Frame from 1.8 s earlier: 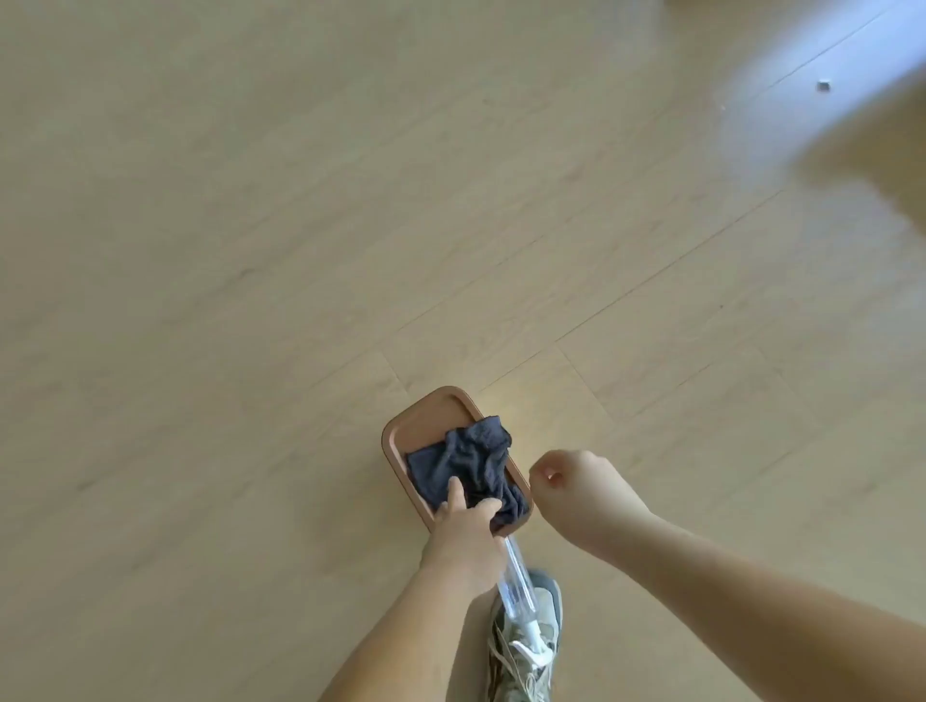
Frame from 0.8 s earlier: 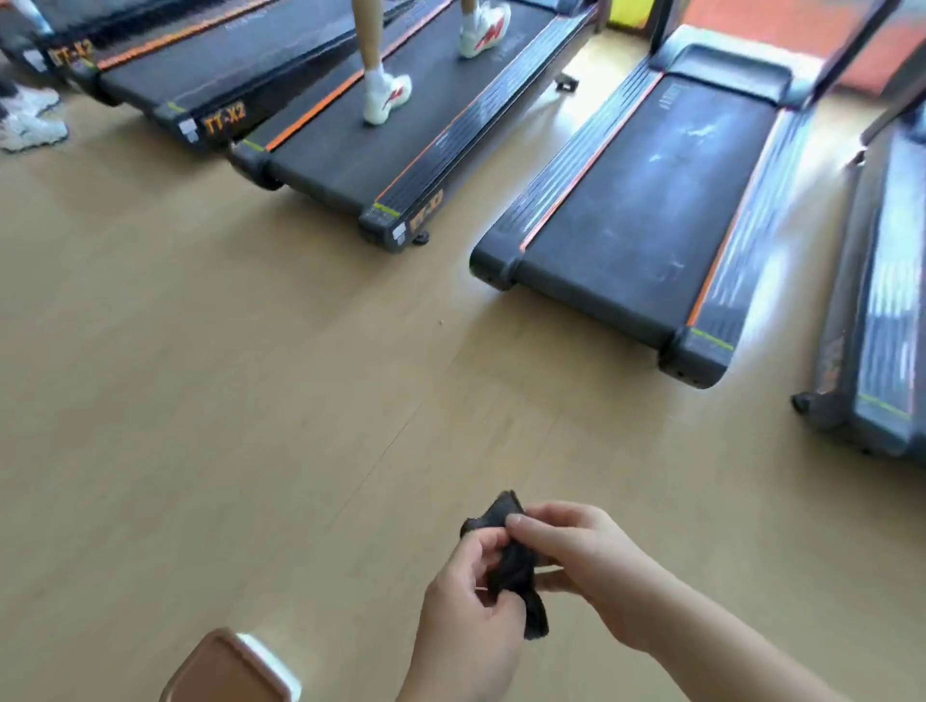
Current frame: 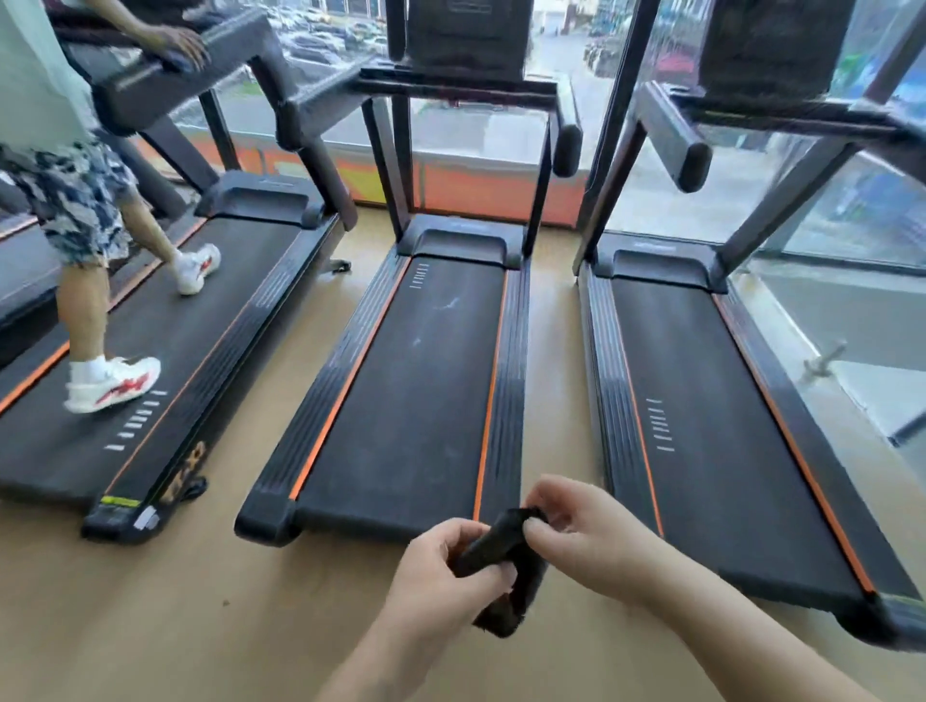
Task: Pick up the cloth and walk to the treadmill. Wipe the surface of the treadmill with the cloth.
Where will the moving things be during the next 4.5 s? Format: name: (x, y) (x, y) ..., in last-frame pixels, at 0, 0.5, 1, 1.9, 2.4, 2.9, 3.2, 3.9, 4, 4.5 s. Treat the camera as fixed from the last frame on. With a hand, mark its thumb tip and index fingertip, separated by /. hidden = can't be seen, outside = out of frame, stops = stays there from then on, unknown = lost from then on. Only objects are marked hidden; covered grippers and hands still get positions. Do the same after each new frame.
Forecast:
grey and yellow-green cloth: (506, 564) (551, 347) (457, 251) (434, 324) (454, 323) (455, 319) (455, 324) (458, 317) (465, 308) (463, 301)
left hand: (500, 580)/(500, 553) (540, 333)/(546, 316) (464, 257)/(450, 232) (442, 316)/(442, 314) (449, 319)/(449, 320) (472, 308)/(463, 318) (474, 314)/(465, 325) (473, 308)/(471, 316) (483, 304)/(480, 309) (469, 291)/(453, 296)
right hand: (531, 526)/(536, 533) (556, 328)/(555, 333) (459, 245)/(460, 252) (431, 317)/(433, 314) (447, 318)/(450, 320) (461, 290)/(460, 289) (461, 289)/(456, 288) (464, 285)/(459, 286) (466, 283)/(461, 285) (463, 275)/(459, 276)

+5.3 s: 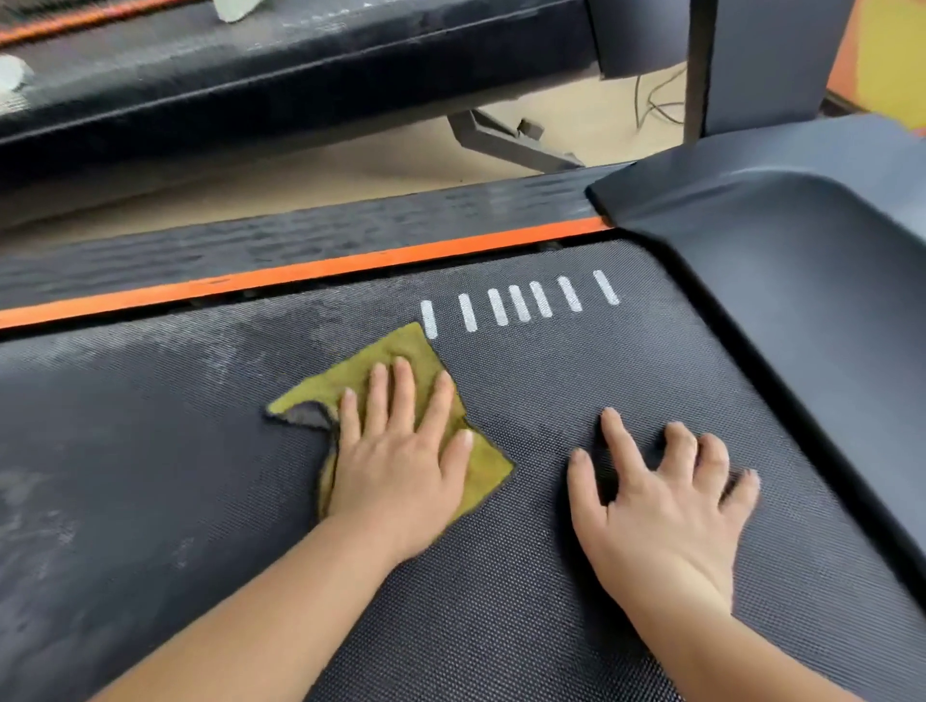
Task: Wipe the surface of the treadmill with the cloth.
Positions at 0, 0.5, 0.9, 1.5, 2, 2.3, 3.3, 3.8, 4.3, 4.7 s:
grey and yellow-green cloth: (394, 417) (406, 424) (358, 391) (495, 417) (445, 359) (520, 375) (470, 330) (474, 326) (510, 361) (503, 310)
left hand: (469, 428)/(445, 366) (478, 461)/(469, 392) (420, 426)/(421, 363) (513, 471)/(542, 417) (479, 373)/(488, 328) (536, 424)/(563, 376) (483, 354)/(501, 320) (505, 369)/(497, 321) (543, 408)/(552, 368) (568, 338)/(550, 294)
right hand: (580, 453)/(615, 409) (580, 452)/(613, 410) (581, 452)/(616, 414) (585, 451)/(614, 409) (585, 452)/(612, 411) (580, 454)/(607, 412) (583, 447)/(611, 400) (590, 448)/(614, 407) (665, 431)/(654, 400) (663, 428)/(657, 385)

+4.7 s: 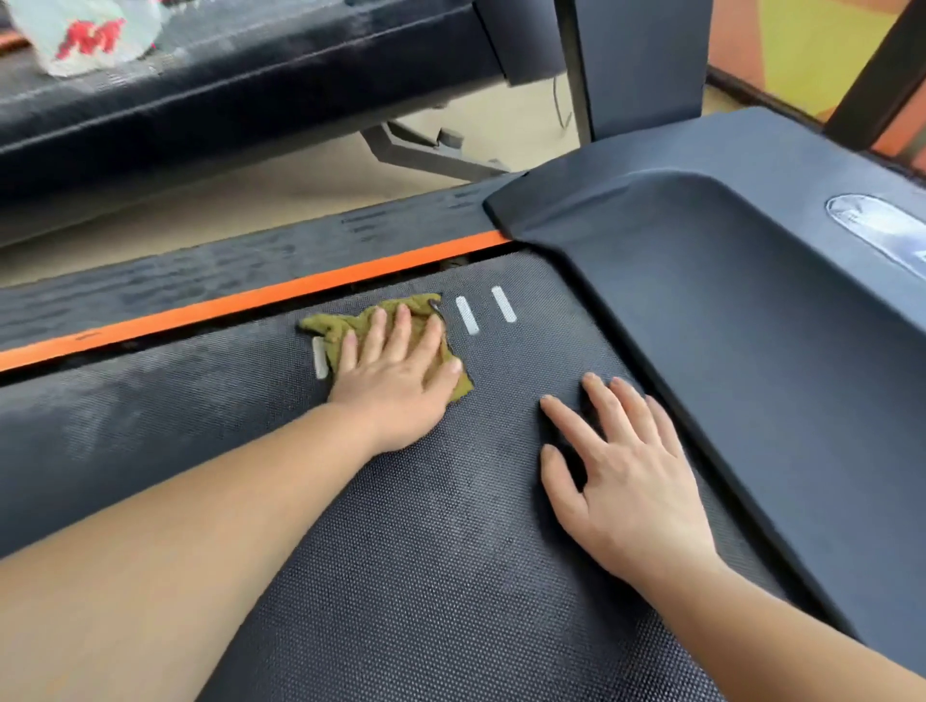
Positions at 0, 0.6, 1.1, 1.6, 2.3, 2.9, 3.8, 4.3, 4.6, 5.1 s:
grey and yellow-green cloth: (391, 340) (460, 358) (429, 355) (430, 414) (468, 459) (453, 327) (485, 285) (504, 354) (486, 339) (522, 364)
left hand: (458, 364)/(443, 318) (487, 421)/(494, 350) (452, 395)/(462, 348) (471, 458)/(473, 394) (485, 514)/(507, 446) (501, 372)/(512, 325) (505, 316)/(508, 281) (528, 412)/(546, 360) (523, 383)/(527, 335) (527, 373)/(528, 337)
right hand: (551, 452)/(551, 404) (551, 451)/(552, 405) (556, 445)/(552, 403) (560, 449)/(553, 402) (560, 449)/(551, 402) (557, 444)/(553, 404) (556, 443)/(555, 403) (557, 441)/(575, 401) (558, 441)/(574, 399) (567, 443)/(576, 402)

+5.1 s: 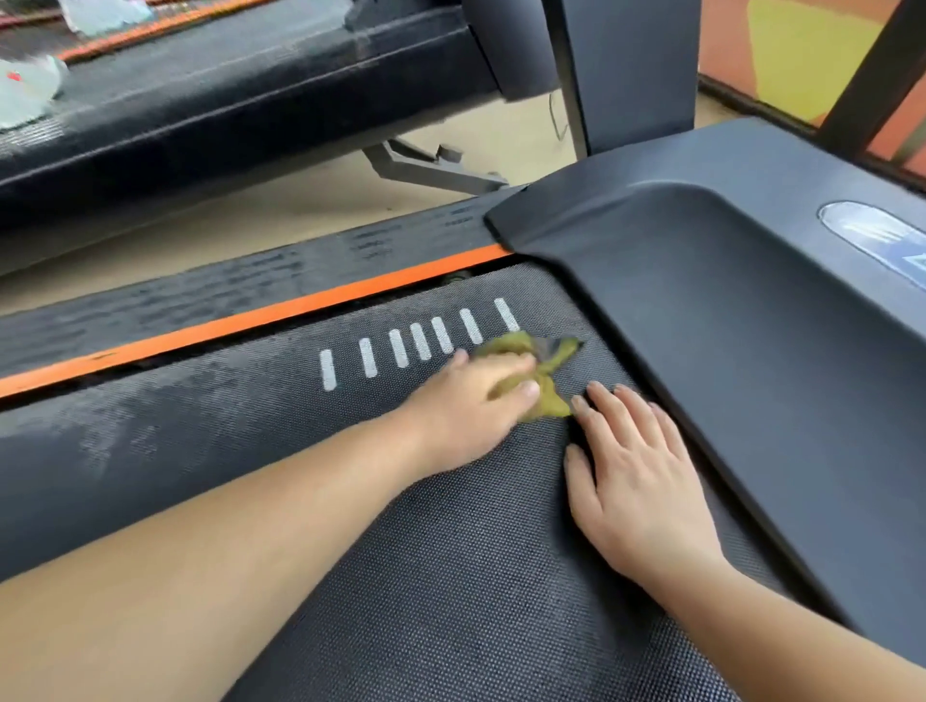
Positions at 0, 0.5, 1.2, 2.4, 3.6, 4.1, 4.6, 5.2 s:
grey and yellow-green cloth: (527, 373) (451, 373) (483, 358) (539, 382) (482, 340) (509, 321) (527, 326) (437, 323)
left hand: (532, 382)/(532, 347) (489, 399)/(424, 330) (512, 374)/(476, 352) (534, 372)/(491, 347) (496, 345)/(492, 302) (558, 340)/(556, 309) (554, 352)/(562, 319) (487, 342)/(482, 322)

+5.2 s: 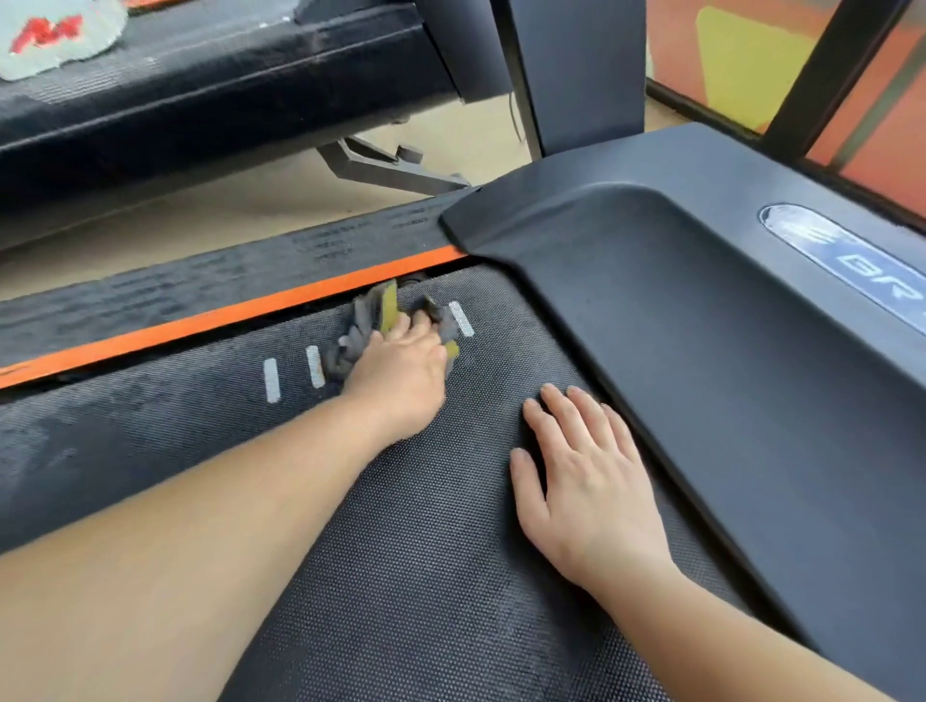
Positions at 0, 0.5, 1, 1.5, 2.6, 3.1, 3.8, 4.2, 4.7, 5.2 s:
grey and yellow-green cloth: (388, 327) (447, 533) (368, 486) (346, 544) (488, 502) (496, 473) (502, 477) (540, 451) (497, 565) (495, 619)
left hand: (439, 346)/(436, 325) (496, 602)/(513, 526) (398, 530)/(413, 466) (432, 593)/(424, 511) outside/(366, 589) outside/(371, 586) outside/(369, 588) outside/(366, 588) outside/(367, 590) (389, 701)/(368, 592)
right hand: (521, 451)/(533, 408) (536, 452)/(535, 410) (532, 450)/(533, 409) (553, 476)/(548, 428) (465, 591)/(430, 517) (486, 522)/(463, 428) (471, 529)/(452, 467) (491, 486)/(486, 429) (449, 662)/(431, 555) outside/(437, 632)

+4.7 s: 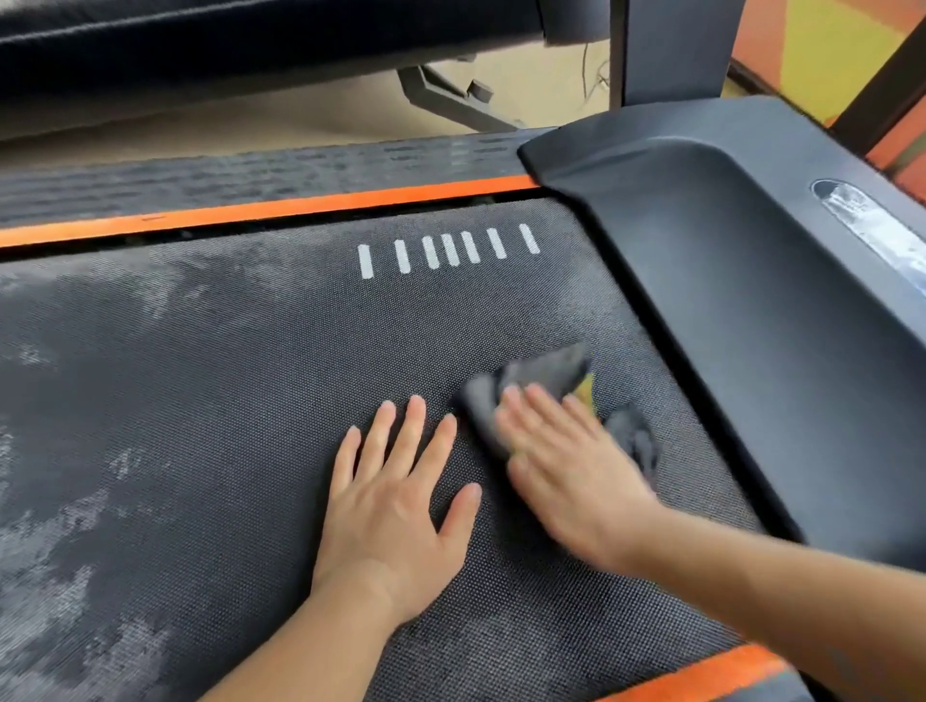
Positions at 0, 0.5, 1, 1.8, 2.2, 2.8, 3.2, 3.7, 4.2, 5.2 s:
grey and yellow-green cloth: (553, 408) (545, 446) (563, 508) (676, 467) (613, 477) (668, 452) (532, 499) (374, 621) (355, 658) (474, 566)
left hand: (472, 485)/(447, 417) (463, 484)/(446, 419) (454, 496)/(445, 422) (425, 578)/(420, 489) (426, 579)/(420, 490) (424, 580)/(422, 491) (415, 583)/(422, 489) outside/(217, 628) outside/(221, 618) outside/(212, 616)
right hand: (514, 460)/(496, 403) (519, 514)/(495, 455) (549, 600)/(497, 522) (664, 492)/(663, 436) (612, 508)/(607, 449) (659, 482)/(664, 430) (544, 544)/(532, 476) outside/(363, 626) outside/(347, 642) (470, 554)/(486, 527)

